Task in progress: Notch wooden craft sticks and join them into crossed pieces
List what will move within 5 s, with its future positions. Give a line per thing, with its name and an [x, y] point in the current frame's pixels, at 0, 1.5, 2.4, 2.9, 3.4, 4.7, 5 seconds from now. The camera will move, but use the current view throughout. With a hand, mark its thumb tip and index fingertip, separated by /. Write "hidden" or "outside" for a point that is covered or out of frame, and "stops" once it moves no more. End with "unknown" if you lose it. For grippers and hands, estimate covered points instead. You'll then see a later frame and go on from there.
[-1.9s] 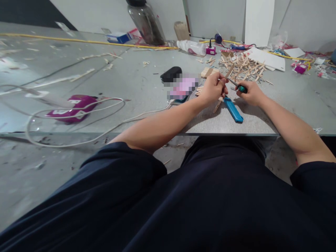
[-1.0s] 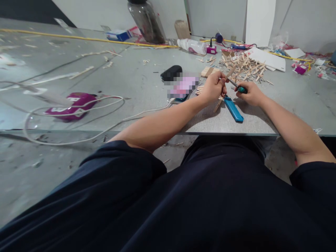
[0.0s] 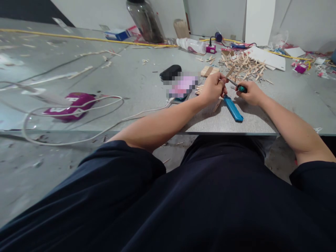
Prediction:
right hand: [235, 95]/[236, 92] [235, 94]/[237, 93] [233, 93]/[236, 89] [234, 91]/[235, 86] [235, 94]/[236, 89] [237, 94]/[236, 91] [241, 90]/[236, 83]

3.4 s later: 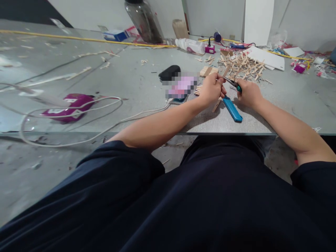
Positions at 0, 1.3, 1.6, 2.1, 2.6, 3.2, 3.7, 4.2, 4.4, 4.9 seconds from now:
left hand: [221, 79]/[223, 82] [225, 81]/[226, 81] [224, 80]/[225, 82] [226, 79]/[222, 81] [223, 80]/[219, 81] [222, 83]/[220, 78] [226, 82]/[221, 77] [226, 82]/[224, 74] [226, 83]/[225, 74] [225, 88]/[227, 74]
right hand: [234, 94]/[235, 89] [236, 94]/[235, 91] [240, 90]/[236, 84] [242, 91]/[236, 87] [240, 88]/[235, 84] [244, 87]/[238, 81] [242, 89]/[237, 83] [240, 90]/[235, 83] stops

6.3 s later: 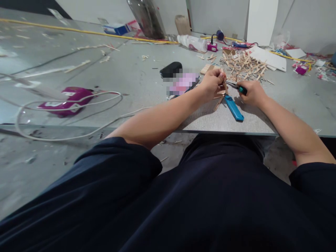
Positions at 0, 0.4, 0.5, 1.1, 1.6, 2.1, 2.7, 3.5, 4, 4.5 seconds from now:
green-and-black handled cutting pliers: [239, 88] [239, 88] [240, 88] [241, 87] [243, 84] [243, 86] [241, 87] [242, 83] [243, 82] [239, 89]
wooden craft stick: [225, 80] [225, 84] [225, 84] [227, 85] [231, 80] [231, 82] [229, 83] [232, 76] [233, 65] [225, 86]
left hand: [226, 73]/[222, 77] [228, 72]/[223, 77] [229, 73]/[223, 77] [230, 75]/[225, 79] [229, 71]/[224, 73] [230, 73]/[225, 74] [230, 75]/[225, 77] [227, 71]/[221, 73] [229, 77]/[224, 78] [227, 76]/[224, 70]
right hand: [238, 94]/[235, 92] [237, 94]/[235, 93] [236, 94]/[235, 92] [239, 91]/[236, 88] [241, 88]/[238, 83] [240, 91]/[236, 85] [236, 92]/[236, 90] [238, 90]/[236, 85] [239, 87]/[236, 84] [235, 95]/[237, 92]

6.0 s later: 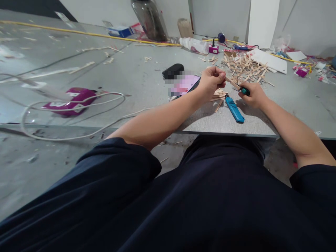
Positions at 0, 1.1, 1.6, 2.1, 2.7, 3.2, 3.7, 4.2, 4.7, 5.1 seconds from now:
green-and-black handled cutting pliers: [243, 90] [243, 89] [246, 82] [245, 85] [244, 87] [244, 89] stops
wooden craft stick: [232, 82] [234, 82] [233, 74] [234, 74] [233, 80] [235, 81] [236, 83] [234, 84] stops
left hand: [227, 74]/[220, 74] [230, 77]/[226, 78] [232, 79]/[227, 81] [233, 81]/[226, 81] [227, 78]/[224, 78] stops
right hand: [236, 96]/[239, 93] [237, 94]/[239, 93] [241, 88]/[242, 87] [241, 91]/[239, 87] [240, 94]/[239, 90] [240, 94]/[239, 91] [240, 95]/[240, 93] stops

